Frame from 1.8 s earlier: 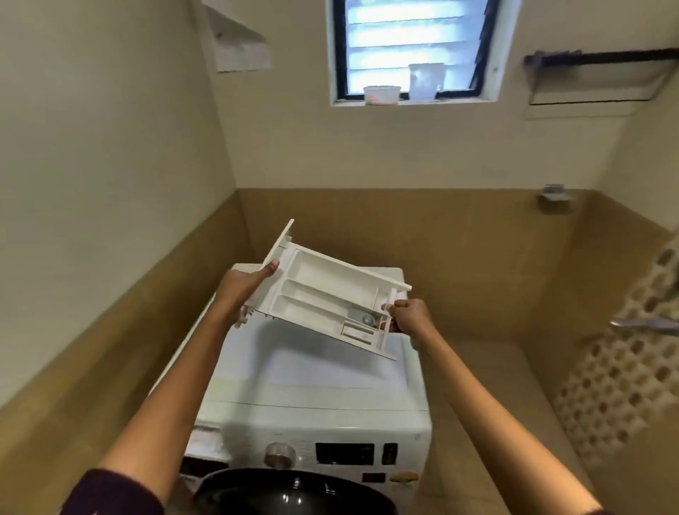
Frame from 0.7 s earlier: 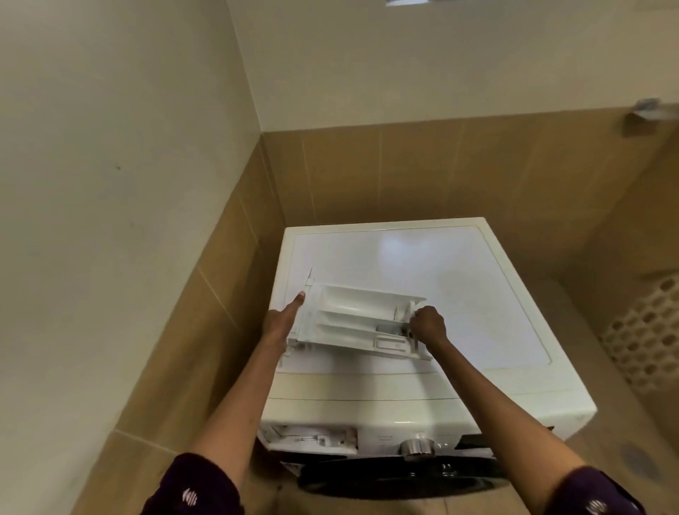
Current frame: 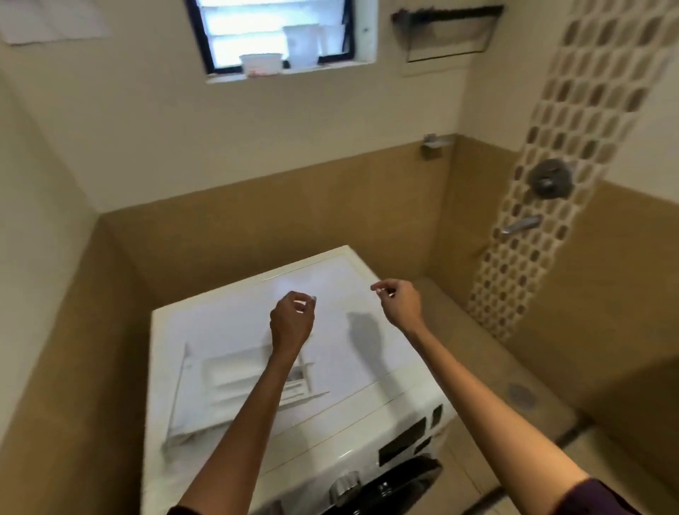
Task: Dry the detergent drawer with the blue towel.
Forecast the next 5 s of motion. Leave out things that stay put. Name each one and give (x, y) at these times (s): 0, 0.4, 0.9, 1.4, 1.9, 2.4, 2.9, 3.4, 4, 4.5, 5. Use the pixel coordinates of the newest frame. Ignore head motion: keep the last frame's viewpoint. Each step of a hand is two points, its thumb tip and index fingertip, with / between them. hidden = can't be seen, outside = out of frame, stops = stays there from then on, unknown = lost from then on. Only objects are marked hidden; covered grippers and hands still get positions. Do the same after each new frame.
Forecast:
blue towel: hidden outside outside outside outside outside outside (362, 354) (286, 329) (252, 370) (254, 378)
left hand: (312, 297)/(308, 301) (602, 297)/(597, 304) outside outside outside outside outside (338, 284)/(360, 282) (193, 333)/(182, 334) (184, 350)/(191, 377) (194, 351)/(183, 376)
right hand: (382, 291)/(373, 289) outside/(678, 283) outside outside outside outside outside (382, 299)/(383, 308) (288, 308)/(268, 315) (209, 377)/(196, 362) (205, 401)/(190, 407)

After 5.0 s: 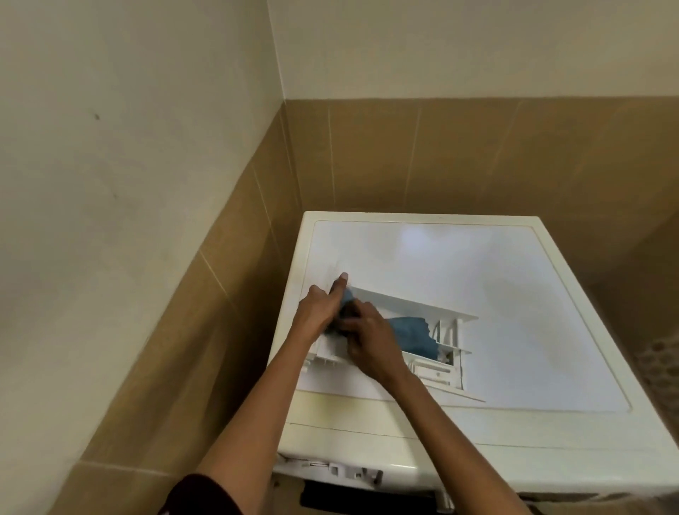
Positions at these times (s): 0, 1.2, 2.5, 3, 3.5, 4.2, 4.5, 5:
blue towel: (398, 333) (394, 334) (382, 356) (411, 348) (427, 347) (397, 320) (425, 342) (438, 345)
right hand: (343, 332)/(326, 329) (341, 335)/(335, 324) (364, 361)/(362, 360) (398, 364)/(391, 371) (391, 361)/(387, 378) (418, 303)/(400, 290) (357, 325)/(352, 322) (366, 327)/(371, 337)

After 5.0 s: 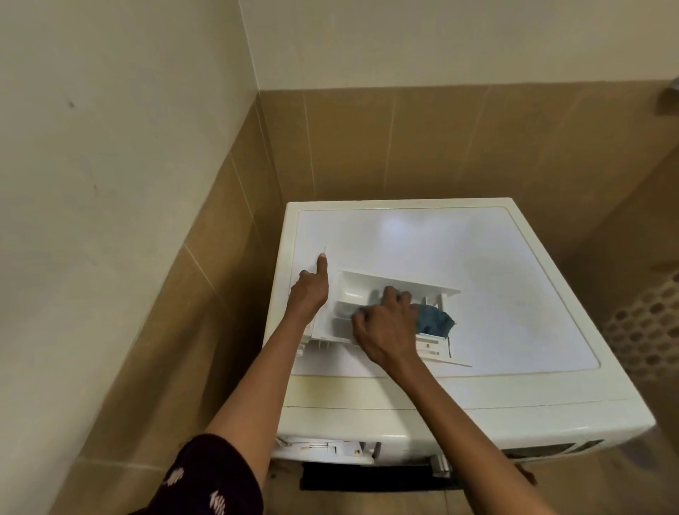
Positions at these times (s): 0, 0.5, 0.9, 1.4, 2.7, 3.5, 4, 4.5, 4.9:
white plastic detergent drawer: (369, 312) (373, 315) (378, 314) (372, 314) (382, 312) (402, 308) (399, 309) (385, 314) (382, 314)
blue towel: (426, 320) (442, 319) (421, 316) (422, 306) (368, 268) (464, 316) (448, 296) (449, 307) (428, 299)
left hand: (324, 257)/(315, 278) (324, 255)/(313, 277) (322, 257)/(312, 275) (323, 256)/(311, 276) (322, 270)/(319, 270) (342, 292)/(323, 274) (353, 285)/(323, 269) (318, 280)/(311, 248) (320, 268)/(309, 251)
right hand: (358, 308)/(362, 318) (394, 316)/(379, 318) (437, 317)/(418, 317) (372, 295)/(361, 301) (366, 275)/(351, 257) (460, 279)/(451, 272) (393, 272)/(382, 277) (393, 319)/(381, 283) (355, 287)/(340, 275)

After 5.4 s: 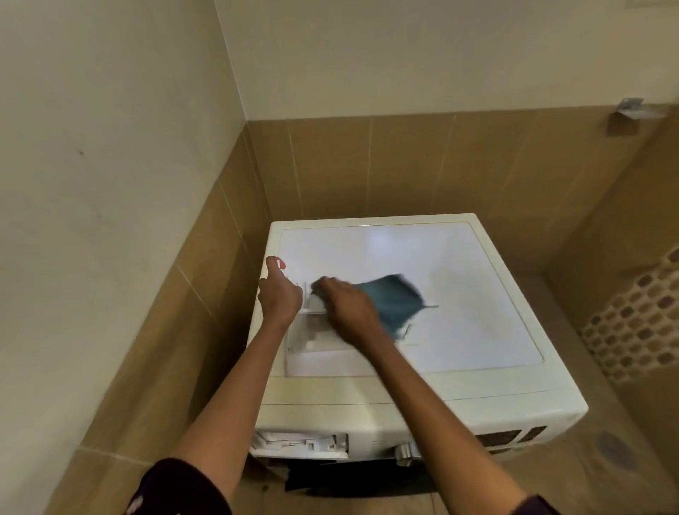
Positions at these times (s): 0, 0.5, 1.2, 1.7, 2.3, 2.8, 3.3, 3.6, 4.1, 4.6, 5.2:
white plastic detergent drawer: (342, 319) (346, 318) (347, 322) (345, 321) (350, 319) (361, 309) (346, 327) (349, 331) (350, 335) (355, 336) (352, 328)
blue towel: (386, 301) (419, 310) (378, 305) (378, 303) (376, 303) (437, 320) (408, 321) (421, 325) (406, 332) (408, 333) (410, 339)
left hand: (293, 286)/(282, 265) (293, 288)/(283, 265) (284, 260)/(288, 267) (284, 261)/(286, 263) (283, 260)/(286, 263) (295, 264)/(297, 263) (299, 280)/(306, 293) (300, 298)/(306, 308) (304, 314)/(301, 309) (303, 305)/(295, 309) (298, 295)/(299, 319)
right hand: (328, 296)/(316, 285) (359, 288)/(346, 282) (320, 308)/(306, 303) (322, 305)/(312, 309) (318, 279)/(305, 277) (400, 287)/(382, 281) (343, 304)/(326, 290) (366, 315)/(351, 295) (366, 326)/(350, 309) (376, 330)/(356, 319) (382, 312)/(368, 303)

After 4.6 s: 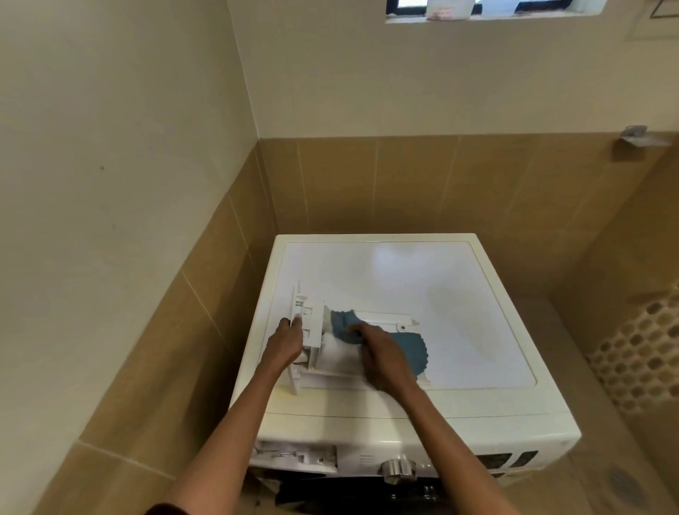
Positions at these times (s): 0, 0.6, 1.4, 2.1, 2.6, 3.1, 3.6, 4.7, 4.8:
white plastic detergent drawer: (348, 349) (345, 341) (345, 344) (344, 345) (351, 349) (353, 350) (352, 344) (357, 321) (356, 323)
blue towel: (399, 348) (402, 354) (409, 347) (383, 342) (356, 339) (355, 343) (347, 345) (421, 306) (422, 308)
left hand: (299, 316)/(291, 319) (294, 306)/(294, 330) (301, 309)/(302, 330) (297, 298)/(308, 330) (292, 298)/(309, 324) (292, 297)/(309, 322) (333, 319)/(304, 322) (328, 332)/(302, 304) (330, 336)/(302, 307)
right hand: (368, 344)/(350, 332) (375, 327)/(362, 317) (364, 321)/(362, 313) (352, 304)/(341, 297) (310, 344)/(296, 327) (315, 344)/(303, 327) (328, 297)/(325, 290) (367, 281)/(350, 270) (361, 282)/(349, 277)

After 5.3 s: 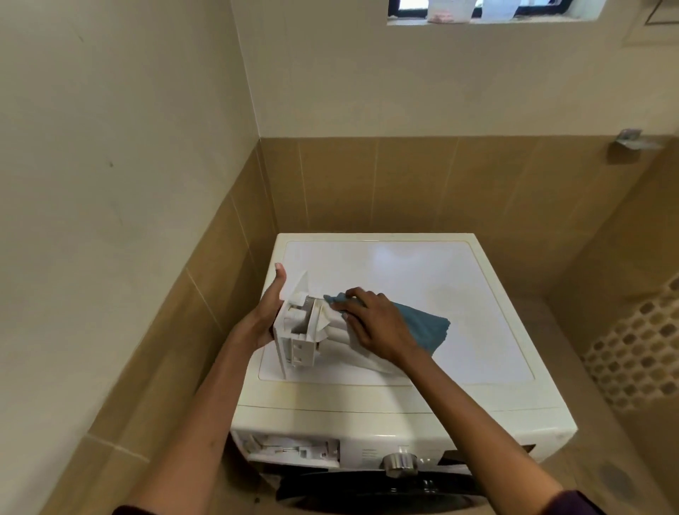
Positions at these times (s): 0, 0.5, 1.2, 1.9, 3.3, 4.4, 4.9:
blue towel: (416, 324) (408, 324) (407, 317) (439, 345) (366, 319) (432, 340) (407, 328)
left hand: (284, 261)/(309, 286) (294, 275)/(289, 278) (293, 278)/(291, 276) (293, 277)/(292, 273) (308, 274)/(296, 273) (308, 294)/(303, 275) (314, 298)/(307, 276)
right hand: (345, 313)/(335, 305) (338, 317)/(328, 308) (350, 313)/(343, 307) (426, 316)/(414, 310) (308, 308)/(300, 292) (430, 299)/(415, 294) (340, 300)/(332, 298)

